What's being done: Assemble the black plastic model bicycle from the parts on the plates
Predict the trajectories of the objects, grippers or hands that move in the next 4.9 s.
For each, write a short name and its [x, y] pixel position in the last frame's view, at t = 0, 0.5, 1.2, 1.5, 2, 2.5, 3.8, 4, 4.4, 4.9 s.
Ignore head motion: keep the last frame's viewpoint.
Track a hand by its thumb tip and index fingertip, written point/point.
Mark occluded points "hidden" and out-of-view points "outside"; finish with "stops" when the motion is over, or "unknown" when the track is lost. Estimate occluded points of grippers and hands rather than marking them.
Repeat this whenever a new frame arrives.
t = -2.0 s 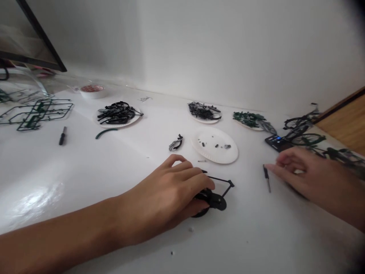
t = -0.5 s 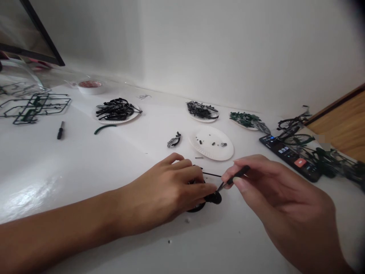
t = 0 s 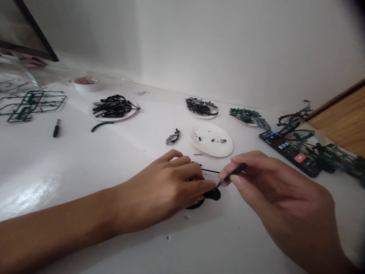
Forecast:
right hand: [234, 176]/[231, 164] [235, 176]/[233, 157] [234, 171]/[235, 164] [235, 171]/[234, 165] [238, 175]/[234, 154] [238, 172]/[239, 150] [243, 169]/[232, 162] [242, 168]/[238, 162] [239, 172]/[229, 163] [237, 170]/[228, 163]

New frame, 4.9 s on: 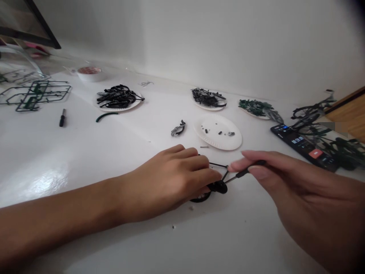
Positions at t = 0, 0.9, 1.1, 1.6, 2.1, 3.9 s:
small black-handled screwdriver: [243, 173] [240, 175] [240, 172] [241, 176] [238, 172] [275, 167]
black model bicycle frame with rear wheel: [214, 186] [214, 186] [214, 186] [214, 186] [214, 186] [245, 155]
left hand: [210, 191]/[218, 181] [210, 190]/[219, 179] [208, 190]/[217, 179] [209, 191]/[219, 177] [205, 186]/[218, 184] [224, 166]/[243, 131]
right hand: [249, 163]/[239, 156] [247, 161]/[241, 159] [248, 163]/[234, 159] [237, 167]/[238, 168] [244, 167]/[236, 142] [270, 166]/[262, 165]

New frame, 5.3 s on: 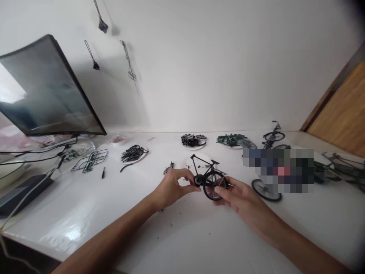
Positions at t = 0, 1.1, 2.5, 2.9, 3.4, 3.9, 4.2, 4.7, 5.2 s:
black model bicycle frame with rear wheel: [210, 178] [210, 187] [204, 184] [206, 187] [208, 192] [211, 196] [209, 204] stops
black U-shaped model bicycle stand: [161, 196] [161, 196] [161, 196] [161, 196] [161, 196] [161, 196] [161, 196] [163, 184] [198, 198]
left hand: [202, 189]/[196, 185] [199, 200]/[192, 193] [196, 186]/[191, 191] [196, 186]/[190, 193] [203, 193]/[195, 195] [165, 161]/[163, 165] [167, 188]/[151, 189] [164, 186]/[160, 186] [200, 204]/[199, 200]
right hand: [215, 184]/[212, 182] [213, 192]/[208, 197] [214, 185]/[208, 192] [208, 200]/[209, 202] [208, 196]/[208, 203] [208, 197]/[210, 204] [209, 205]/[208, 198] [209, 196]/[211, 186] [205, 206]/[202, 204]

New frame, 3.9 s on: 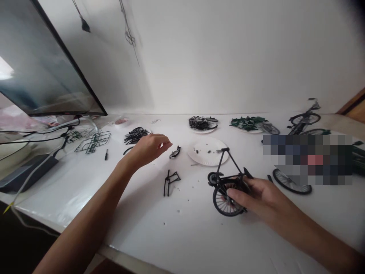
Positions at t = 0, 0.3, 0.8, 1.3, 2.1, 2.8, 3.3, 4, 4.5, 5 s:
black model bicycle frame with rear wheel: [228, 186] [224, 195] stops
black U-shaped model bicycle stand: [171, 183] [171, 183] [172, 171] [214, 189] [209, 186] [225, 171] stops
black model bicycle front fork: [176, 153] [176, 153] [176, 153] [176, 153] [176, 153] [176, 153] [178, 151] [212, 182] [209, 154] [211, 157]
black model bicycle handlebar: hidden hidden hidden hidden hidden hidden [187, 143] [216, 173] [226, 163] hidden
left hand: [172, 145]/[169, 149] [174, 174]/[157, 174] [171, 172]/[166, 171] [215, 196]/[215, 191] [206, 165]/[206, 174] [173, 151]/[172, 152] [179, 154]/[178, 156] [212, 194]/[211, 200] [211, 160]/[224, 144] [227, 181]/[241, 178]
right hand: [225, 187]/[225, 195] [224, 195]/[222, 187] [224, 186]/[225, 174] [221, 197]/[218, 195] [224, 199]/[230, 201] [237, 176]/[237, 177] [231, 177]/[230, 180] [222, 187]/[219, 193] [232, 176]/[233, 164] [230, 183]/[230, 154]

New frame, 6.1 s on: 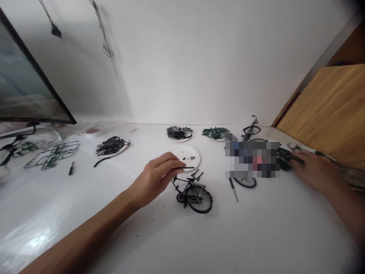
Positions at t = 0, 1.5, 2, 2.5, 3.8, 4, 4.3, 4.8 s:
black model bicycle front fork: [184, 168] [179, 171] [187, 167] [190, 176] [175, 158] [169, 168] [164, 173] [172, 176]
black model bicycle handlebar: hidden hidden hidden hidden [201, 165] [200, 168] [194, 175] [192, 176]
left hand: [180, 171]/[187, 166] [187, 173]/[186, 172] [182, 169]/[188, 168] [186, 178]/[184, 170] [174, 163]/[178, 161] [173, 170]/[177, 172] [178, 174]/[187, 166] [184, 177]/[194, 173]
right hand: [290, 156]/[290, 152] [189, 180]/[186, 171] [192, 172]/[195, 174] [193, 181]/[191, 194] [201, 171]/[196, 176] [202, 173]/[197, 174] [198, 179]/[191, 177] [196, 182]/[187, 178]

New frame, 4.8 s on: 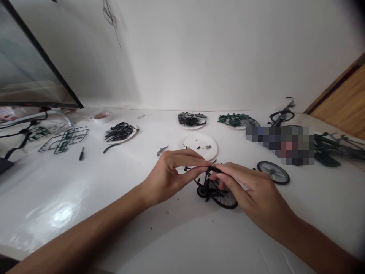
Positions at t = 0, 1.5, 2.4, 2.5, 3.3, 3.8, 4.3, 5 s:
black model bicycle front fork: [194, 168] [190, 166] [182, 164] [183, 163] [203, 162] stops
black model bicycle handlebar: [214, 169] [211, 170] [217, 162] [219, 159] [224, 157] [217, 163] [228, 158] [230, 162]
left hand: [207, 170]/[221, 165] [201, 168]/[207, 167] [178, 163]/[179, 160] [180, 167]/[182, 162] [202, 159]/[201, 165] [205, 159]/[204, 169] [204, 159]/[202, 166] [204, 158]/[198, 166]
right hand: [220, 176]/[209, 171] [217, 175]/[203, 166] [222, 168]/[215, 164] [223, 168]/[218, 163] [222, 164]/[220, 156] [218, 173]/[213, 166] [224, 166]/[223, 164] [223, 163]/[217, 165]

